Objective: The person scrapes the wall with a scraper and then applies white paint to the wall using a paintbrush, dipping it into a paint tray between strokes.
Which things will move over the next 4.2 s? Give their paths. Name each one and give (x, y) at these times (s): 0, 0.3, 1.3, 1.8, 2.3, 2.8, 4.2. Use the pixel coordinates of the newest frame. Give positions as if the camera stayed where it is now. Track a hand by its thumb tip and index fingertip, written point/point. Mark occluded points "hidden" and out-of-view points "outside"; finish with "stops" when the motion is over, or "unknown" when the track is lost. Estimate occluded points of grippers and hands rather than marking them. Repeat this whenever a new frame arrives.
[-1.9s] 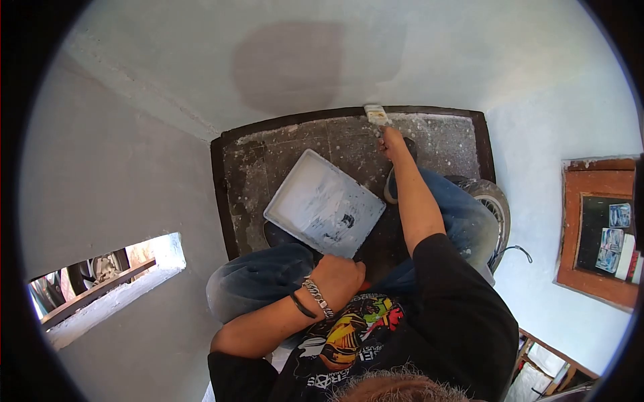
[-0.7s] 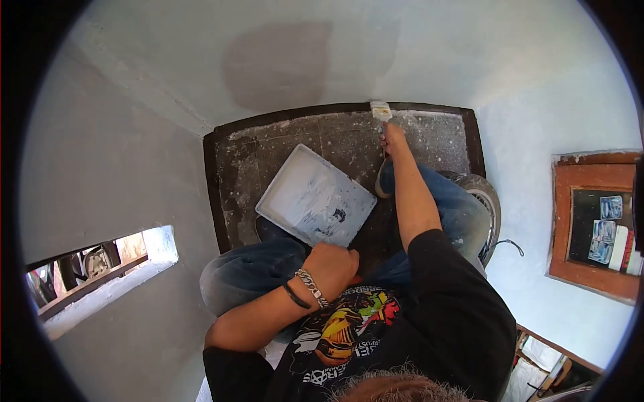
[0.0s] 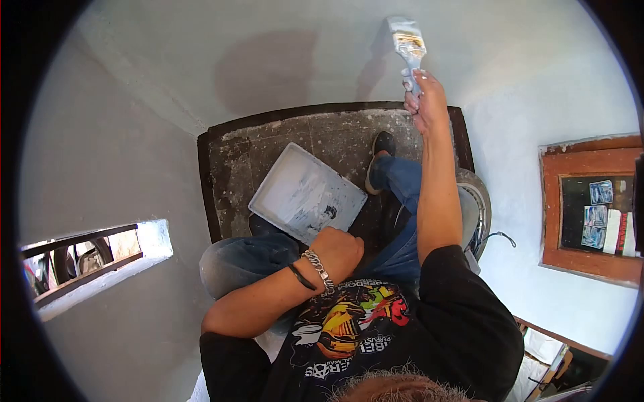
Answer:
paint-covered flat paintbrush: (411, 50) (376, 94) (362, 112) (366, 118) (376, 112) (367, 117) (379, 10)
left hand: (350, 256)/(349, 251) (344, 253)/(343, 248) (338, 248)/(342, 241) (338, 248)/(340, 243) (337, 245)/(340, 239) (339, 244)/(341, 238) (348, 245)/(345, 242)
right hand: (415, 73)/(406, 76) (379, 110)/(374, 113) (359, 122)/(357, 124) (360, 131)/(356, 132) (370, 121)/(371, 121) (360, 127)/(357, 128) (385, 40)/(372, 41)

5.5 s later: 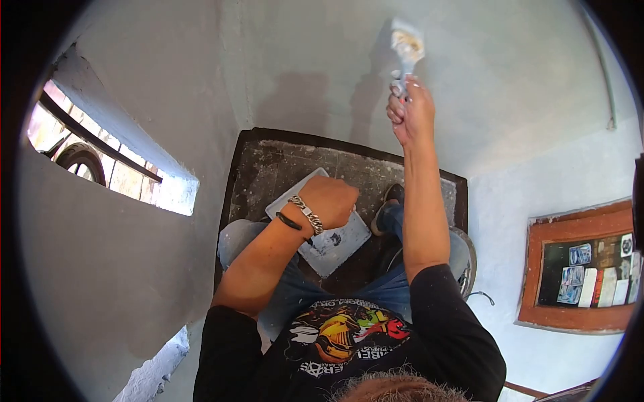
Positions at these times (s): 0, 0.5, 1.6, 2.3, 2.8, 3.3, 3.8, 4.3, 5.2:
paint-covered flat paintbrush: (408, 52) (338, 191) (302, 225) (336, 204) (347, 214) (384, 147) (382, 133) (459, 50) (385, 52)
left hand: (349, 206)/(344, 201) (322, 157)/(322, 153) (316, 151)/(311, 148) (320, 149)/(313, 145) (323, 149)/(316, 145) (315, 148)/(306, 146) (320, 150)/(311, 147) (320, 151)/(310, 149) (304, 168)/(295, 167)
right hand: (404, 78)/(398, 79) (351, 203)/(352, 202) (317, 228)/(312, 224) (351, 207)/(345, 202) (365, 223)/(359, 229) (387, 166)/(383, 168) (386, 140)/(384, 144) (462, 73)/(453, 73) (380, 73)/(376, 79)

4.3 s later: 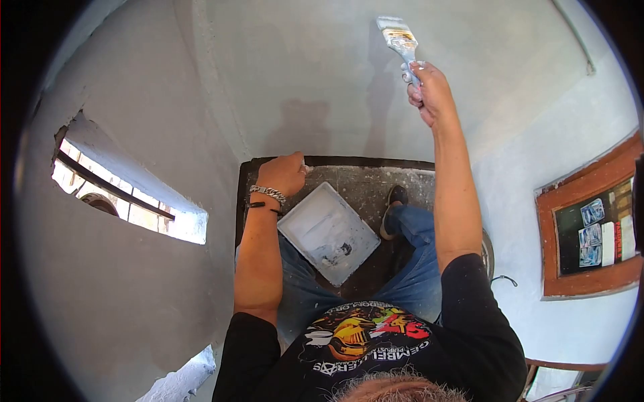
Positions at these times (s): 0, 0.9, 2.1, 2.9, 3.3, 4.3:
paint-covered flat paintbrush: (402, 44) (342, 65) (326, 94) (318, 109) (307, 19) (272, 92)
left hand: (305, 167)/(297, 167) (293, 184)/(287, 185) (330, 215)/(324, 211) (319, 208)/(311, 206) (316, 204)/(308, 202) (319, 214)/(311, 212)
right hand: (411, 64)/(403, 67) (343, 86)/(341, 92) (324, 113)/(329, 117) (318, 124)/(322, 128) (303, 51)/(303, 61) (278, 110)/(276, 116)

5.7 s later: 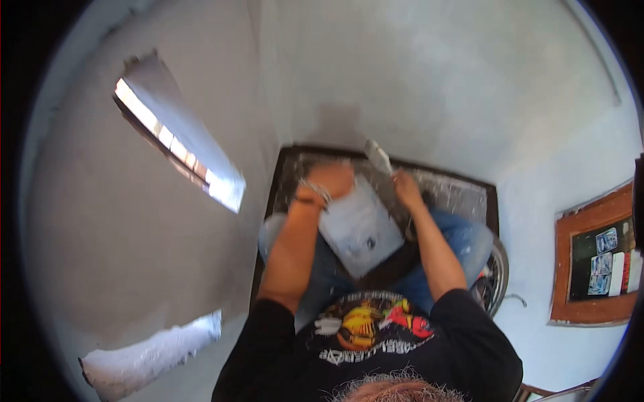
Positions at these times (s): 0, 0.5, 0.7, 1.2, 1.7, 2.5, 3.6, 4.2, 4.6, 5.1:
paint-covered flat paintbrush: (381, 161) (368, 206) (365, 208) (336, 224) (344, 218) (364, 217) (367, 217) (397, 37) outside outside
left hand: (346, 182)/(344, 181) (325, 157)/(320, 157) (324, 157)/(319, 155) (327, 159)/(320, 155) (328, 159)/(322, 156) (328, 161)/(319, 160) (320, 162)/(314, 164) (327, 159)/(318, 160) (327, 161)/(317, 161) (335, 161)/(325, 159)
right hand: (395, 178)/(392, 176) (375, 216)/(378, 212) (367, 221)/(371, 216) (349, 234)/(346, 227) (355, 226)/(354, 222) (375, 224)/(377, 221) (378, 225)/(383, 228) (419, 53)/(427, 62) outside outside

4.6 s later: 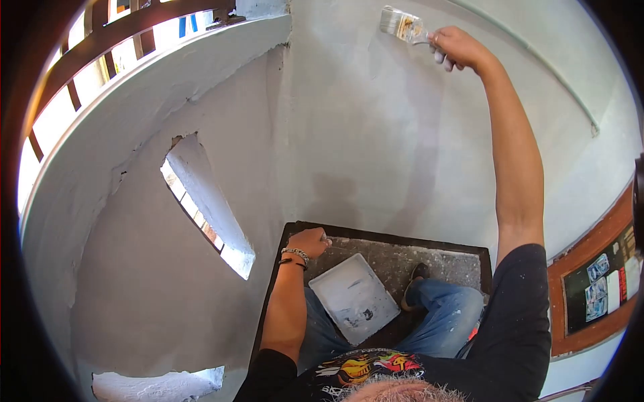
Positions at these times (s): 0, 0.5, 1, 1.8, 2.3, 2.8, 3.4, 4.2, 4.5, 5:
paint-covered flat paintbrush: (409, 29) (390, 61) (392, 26) (354, 1) (371, 10) (373, 9) (363, 40) (378, 50) (358, 108) (363, 68)
right hand: (427, 37)/(434, 53) (405, 52)/(417, 52) (405, 44)/(402, 52) (352, 15)/(348, 19) (368, 26)/(364, 30) (374, 24)/(367, 27) (364, 60)/(360, 63) (380, 70)/(374, 74) (359, 126)/(355, 131) (356, 89)/(360, 92)

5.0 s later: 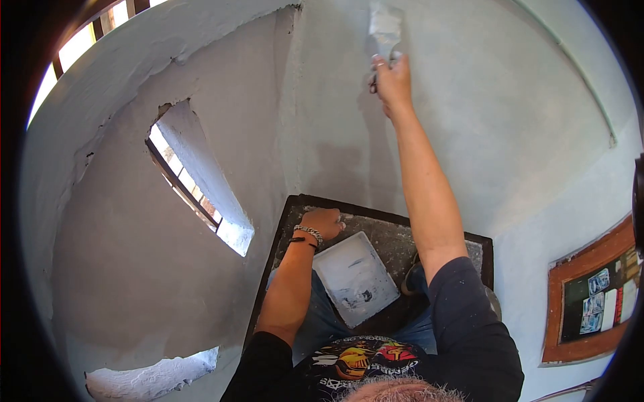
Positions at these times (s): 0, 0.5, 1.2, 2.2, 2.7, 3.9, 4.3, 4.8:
paint-covered flat paintbrush: (385, 35) (343, 114) (342, 103) (416, 69) (417, 51) outside outside (437, 14)
right hand: (377, 57)/(380, 62) (342, 111)/(344, 119) (336, 123)/(337, 126) (420, 100)/(423, 97) (417, 80)/(426, 66) (436, 5)/(444, 5) (423, 6)/(433, 3) (420, 35)/(440, 29)

